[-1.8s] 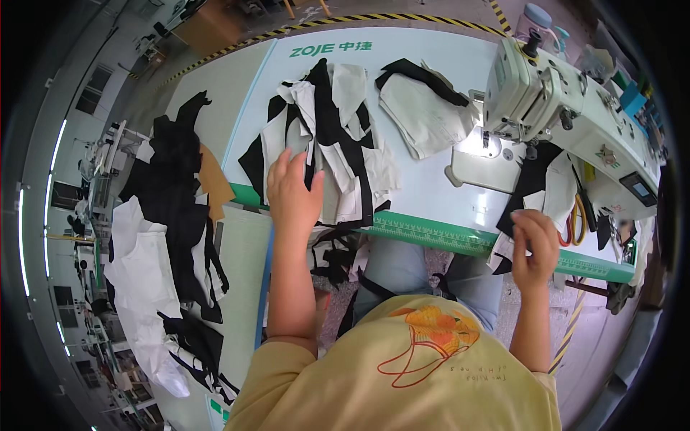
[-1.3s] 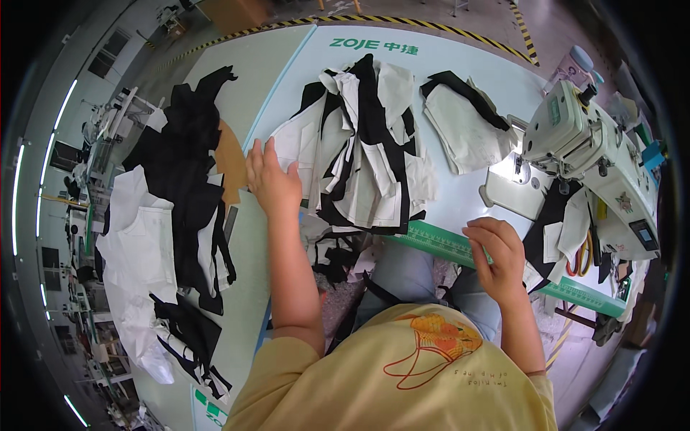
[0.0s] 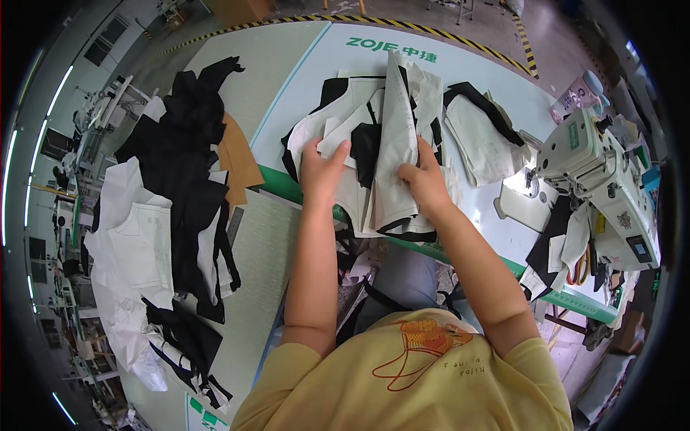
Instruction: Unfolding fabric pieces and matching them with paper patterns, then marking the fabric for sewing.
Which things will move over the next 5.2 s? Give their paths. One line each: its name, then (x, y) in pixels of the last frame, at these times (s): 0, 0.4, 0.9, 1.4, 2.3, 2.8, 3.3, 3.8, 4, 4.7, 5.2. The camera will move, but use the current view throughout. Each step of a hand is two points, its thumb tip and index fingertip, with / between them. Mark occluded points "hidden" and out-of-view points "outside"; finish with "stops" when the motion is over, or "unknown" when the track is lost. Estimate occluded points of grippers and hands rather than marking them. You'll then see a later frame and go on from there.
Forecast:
thick stack of black fabric and white paper patterns: (401, 145) (411, 145) (411, 144) (418, 145) (439, 142) (465, 144) (470, 147) (470, 146) (469, 143) (434, 97) (283, 95)
small black fabric piece with paper label: hidden hidden hidden hidden hidden hidden (390, 118) (406, 136) (403, 136) (304, 133) (283, 182)
left hand: (345, 143)/(326, 137) (348, 136)/(334, 132) (355, 133)/(346, 128) (368, 156)/(348, 131) (343, 149)/(335, 149) (410, 151)/(402, 121) (391, 125)/(388, 120) (403, 146)/(395, 128) (406, 149)/(394, 128) (314, 137)/(305, 126) (296, 190)/(281, 165)
right hand: (399, 169)/(406, 139) (420, 172)/(415, 139) (420, 172)/(414, 138) (432, 172)/(419, 139) (461, 164)/(441, 138) (489, 174)/(468, 142) (493, 184)/(479, 148) (494, 183)/(480, 146) (494, 183)/(481, 145) (463, 100)/(452, 63) (312, 121)/(299, 136)

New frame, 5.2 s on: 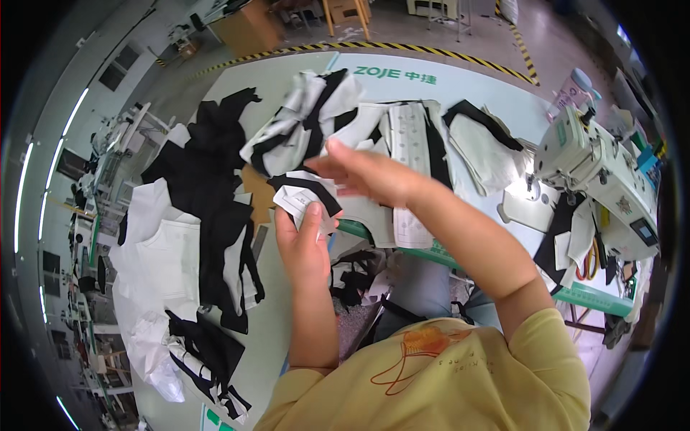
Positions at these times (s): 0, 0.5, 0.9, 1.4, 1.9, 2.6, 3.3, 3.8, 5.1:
thick stack of black fabric and white paper patterns: (302, 121) (318, 118) stops
small black fabric piece with paper label: (306, 196) (556, 234) (616, 270) hidden hidden hidden hidden hidden hidden
long dotted paper pattern with black fabric: (412, 162) (412, 162) (412, 162) (412, 162) (395, 182) (405, 180) (460, 171) (540, 272) (571, 238)
bundle of small black fabric pieces and paper patterns: hidden hidden hidden hidden hidden hidden hidden (492, 166) (420, 153)
left hand: (318, 201)/(304, 181) (428, 220)/(427, 207) (423, 218)/(421, 209) (429, 197)/(426, 174) (396, 124)/(400, 100) (393, 113)/(392, 108) (426, 109)/(450, 107) (498, 292)/(512, 274) (377, 140)/(368, 140)
right hand: (329, 141)/(319, 156) (562, 229)/(560, 243) (622, 269)/(629, 268) (487, 242)/(485, 224) (435, 237)/(436, 213) unknown

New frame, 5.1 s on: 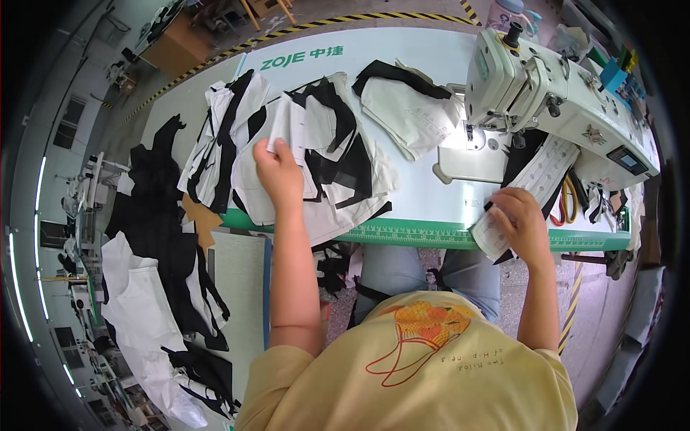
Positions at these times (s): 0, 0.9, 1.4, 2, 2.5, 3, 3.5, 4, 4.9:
bundle of small black fabric pieces and paper patterns: (323, 140) (330, 139) (308, 126) (329, 143) (332, 143) (326, 137) (317, 133) (303, 142) (264, 139)
left hand: (283, 139)/(276, 141) (301, 140)/(303, 126) (265, 115)/(271, 120) (314, 147)/(314, 122) (313, 122)/(305, 116) (313, 137)/(303, 129) (326, 148)/(312, 136) (295, 147)/(288, 142) (253, 146)/(243, 135)
right hand: (501, 211)/(500, 194) (566, 183)/(575, 174) (488, 195)/(491, 176) (400, 201)/(397, 183) (390, 216)/(383, 191) (368, 196)/(376, 175) (328, 206)/(318, 182) (366, 164)/(376, 150) (359, 170)/(363, 147)

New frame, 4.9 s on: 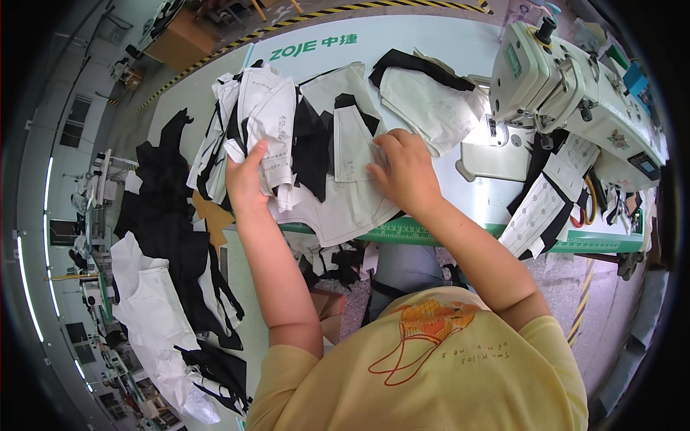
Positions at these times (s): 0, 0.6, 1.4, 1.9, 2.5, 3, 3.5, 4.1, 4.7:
bundle of small black fabric pieces and paper patterns: (275, 135) (327, 138) (309, 127) (351, 123) (384, 134) (388, 132) (389, 133) (385, 132) (377, 132)
small white notched paper pattern: hidden hidden hidden (290, 177) (295, 162) (278, 164) hidden hidden (263, 153)
left hand: (264, 142)/(252, 130) (314, 154)/(302, 132) (298, 144)/(291, 136) (363, 166)/(353, 149) (298, 168)/(274, 151) (256, 145)/(256, 145) (305, 141)/(271, 120) (297, 119)/(291, 114) (366, 145)/(355, 133)
right hand: (377, 166)/(381, 141) (364, 131)/(367, 134) (370, 113)/(368, 121) (356, 128)/(359, 123) (397, 122)/(392, 124) (399, 123)/(392, 125) (401, 124)/(394, 126) (397, 122)/(390, 123) (396, 103)/(377, 110)

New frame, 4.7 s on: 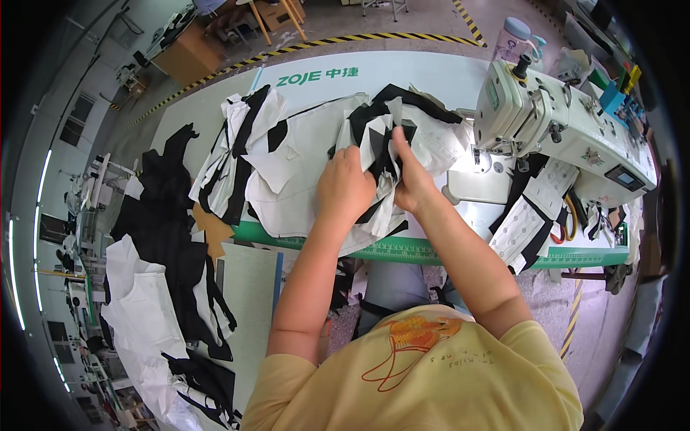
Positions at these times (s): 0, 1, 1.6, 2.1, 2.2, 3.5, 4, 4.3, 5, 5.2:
bundle of small black fabric pieces and paper patterns: (373, 159) (373, 148) (368, 171) (368, 173) (369, 168) (372, 162) (389, 164) (383, 167) (384, 166) (392, 162)
small white notched paper pattern: (271, 169) (271, 169) (271, 169) (271, 169) (271, 169) (271, 169) (264, 167) (291, 145) (327, 148) (326, 144)
left hand: (363, 170)/(353, 159) (356, 179)/(364, 143) (338, 161)/(357, 152) (343, 167)/(370, 165) (340, 163)/(359, 154) (374, 177)/(368, 165) (279, 165)/(252, 165) (296, 166)/(272, 140) (313, 156)/(321, 152) (307, 154)/(312, 153)
right hand: (392, 133)/(374, 140) (380, 141)/(367, 142) (375, 152)/(363, 149) (370, 150)/(362, 147) (369, 154)/(365, 145) (379, 135)/(354, 134) (394, 144)/(376, 149) (389, 143)/(363, 151) (396, 144)/(363, 142) (405, 140)/(371, 140)

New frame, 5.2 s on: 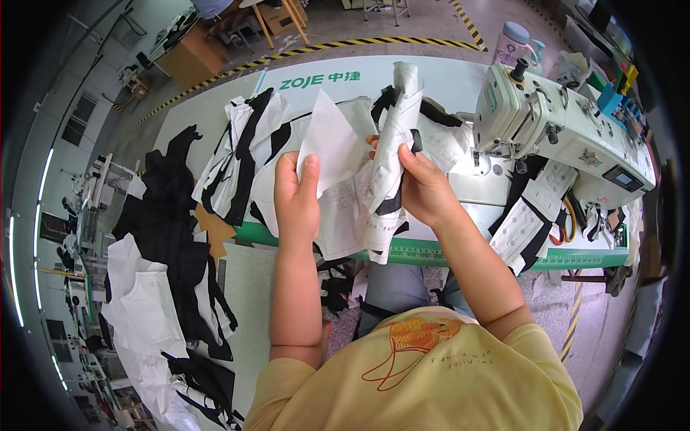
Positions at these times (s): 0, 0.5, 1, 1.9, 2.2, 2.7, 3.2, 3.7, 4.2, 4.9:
bundle of small black fabric pieces and paper patterns: (392, 164) (377, 171) (376, 172) (364, 154) (356, 169) (371, 146) (384, 156) (388, 159) (376, 168) (458, 210)
small white notched paper pattern: (329, 145) (331, 146) (340, 144) (366, 147) (356, 148) (374, 140) (386, 142) (388, 153) (380, 163) (448, 206)
large bodice paper pattern on black fabric: (336, 199) (336, 199) (336, 199) (336, 199) (336, 199) (336, 199) (336, 199) (336, 199) (336, 199) (312, 178)
left hand: (310, 155)/(315, 154) (318, 161)/(328, 148) (329, 158)/(330, 163) (367, 177)/(355, 147) (358, 180)/(353, 152) (367, 177)/(343, 146) (379, 184)/(360, 154) (395, 187)/(379, 169) (395, 199)/(383, 176) (365, 190)/(345, 169)
right hand: (405, 142)/(372, 142) (394, 152)/(358, 154) (392, 149)/(355, 154) (378, 158)/(372, 147) (385, 146)/(359, 157) (361, 167)/(350, 169) (389, 149)/(370, 147) (392, 167)/(368, 164) (378, 185)/(363, 182) (472, 194)/(447, 193)

